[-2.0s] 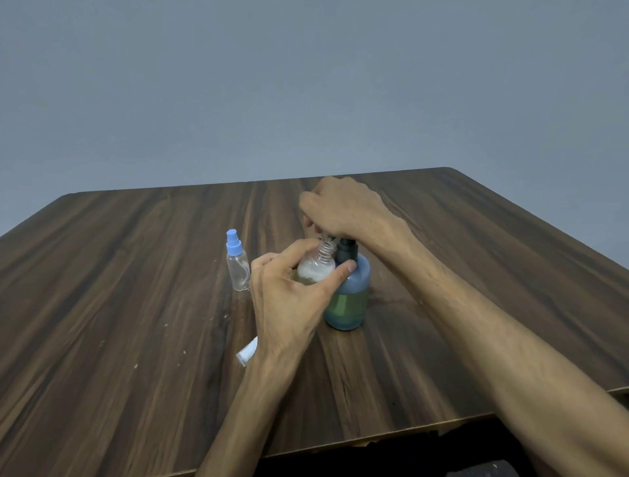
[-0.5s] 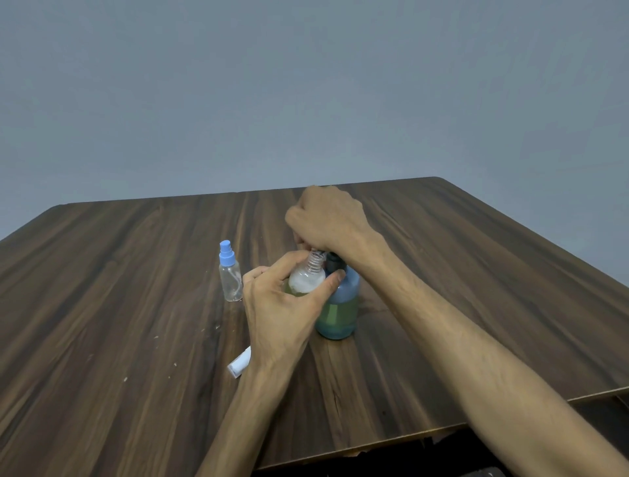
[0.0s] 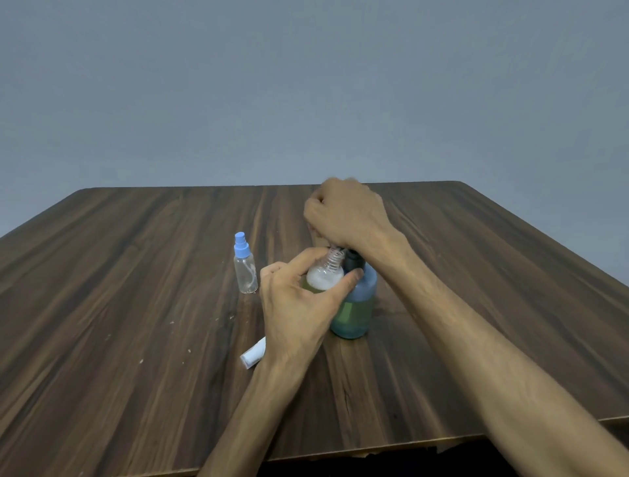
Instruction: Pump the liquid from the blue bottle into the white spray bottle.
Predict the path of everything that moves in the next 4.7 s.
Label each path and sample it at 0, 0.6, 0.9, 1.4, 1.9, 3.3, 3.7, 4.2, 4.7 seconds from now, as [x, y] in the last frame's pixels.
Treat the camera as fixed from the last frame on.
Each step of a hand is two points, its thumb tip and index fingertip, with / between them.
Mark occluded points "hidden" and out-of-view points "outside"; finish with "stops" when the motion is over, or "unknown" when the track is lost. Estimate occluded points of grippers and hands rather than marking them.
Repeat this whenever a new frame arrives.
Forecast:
left hand: [357, 269]/[337, 249] [356, 265]/[337, 251] [355, 268]/[339, 257] [358, 267]/[338, 253] [356, 267]/[338, 257] [351, 274]/[335, 255] [349, 274]/[328, 262] stops
right hand: [320, 206]/[323, 224] [312, 212]/[314, 229] [318, 209]/[318, 224] [319, 207]/[320, 224] [314, 213]/[316, 229] [298, 212]/[295, 237] [291, 221]/[296, 244] [284, 210]/[290, 235] [281, 210]/[291, 238]

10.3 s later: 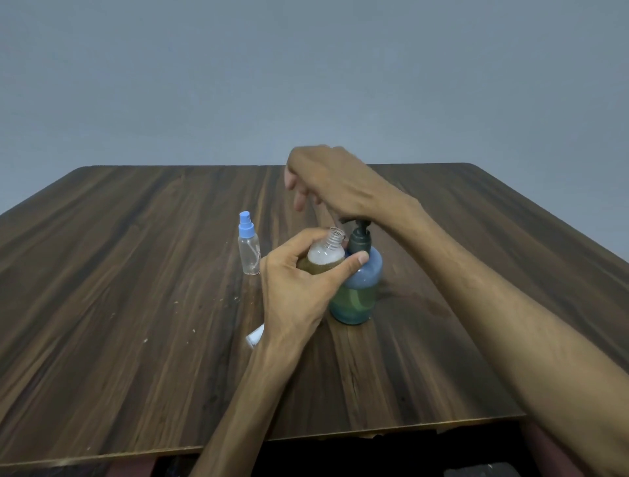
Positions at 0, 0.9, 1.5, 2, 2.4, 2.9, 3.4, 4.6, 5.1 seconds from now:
right hand: [292, 164]/[294, 192] [310, 178]/[325, 190] [311, 181]/[325, 187] [313, 182]/[325, 189] [313, 189]/[323, 196] [313, 185]/[324, 192] [313, 188]/[324, 190] [313, 183]/[324, 188] [316, 165]/[323, 178]

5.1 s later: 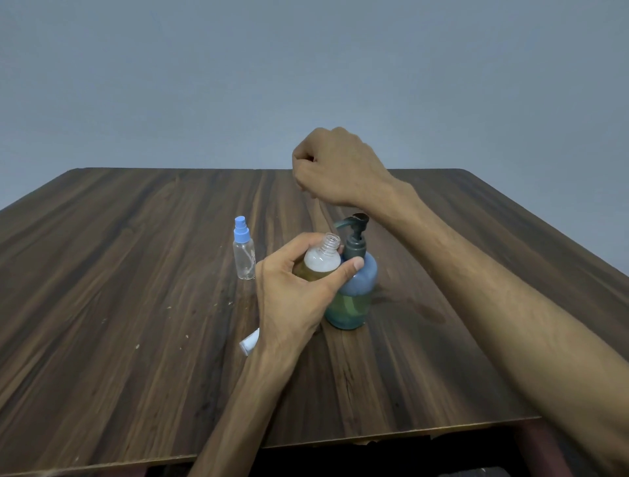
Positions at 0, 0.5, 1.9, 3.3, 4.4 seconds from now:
right hand: [312, 171]/[319, 183] [309, 187]/[319, 198] [285, 177]/[293, 194] [281, 177]/[289, 188] [286, 165]/[294, 176]

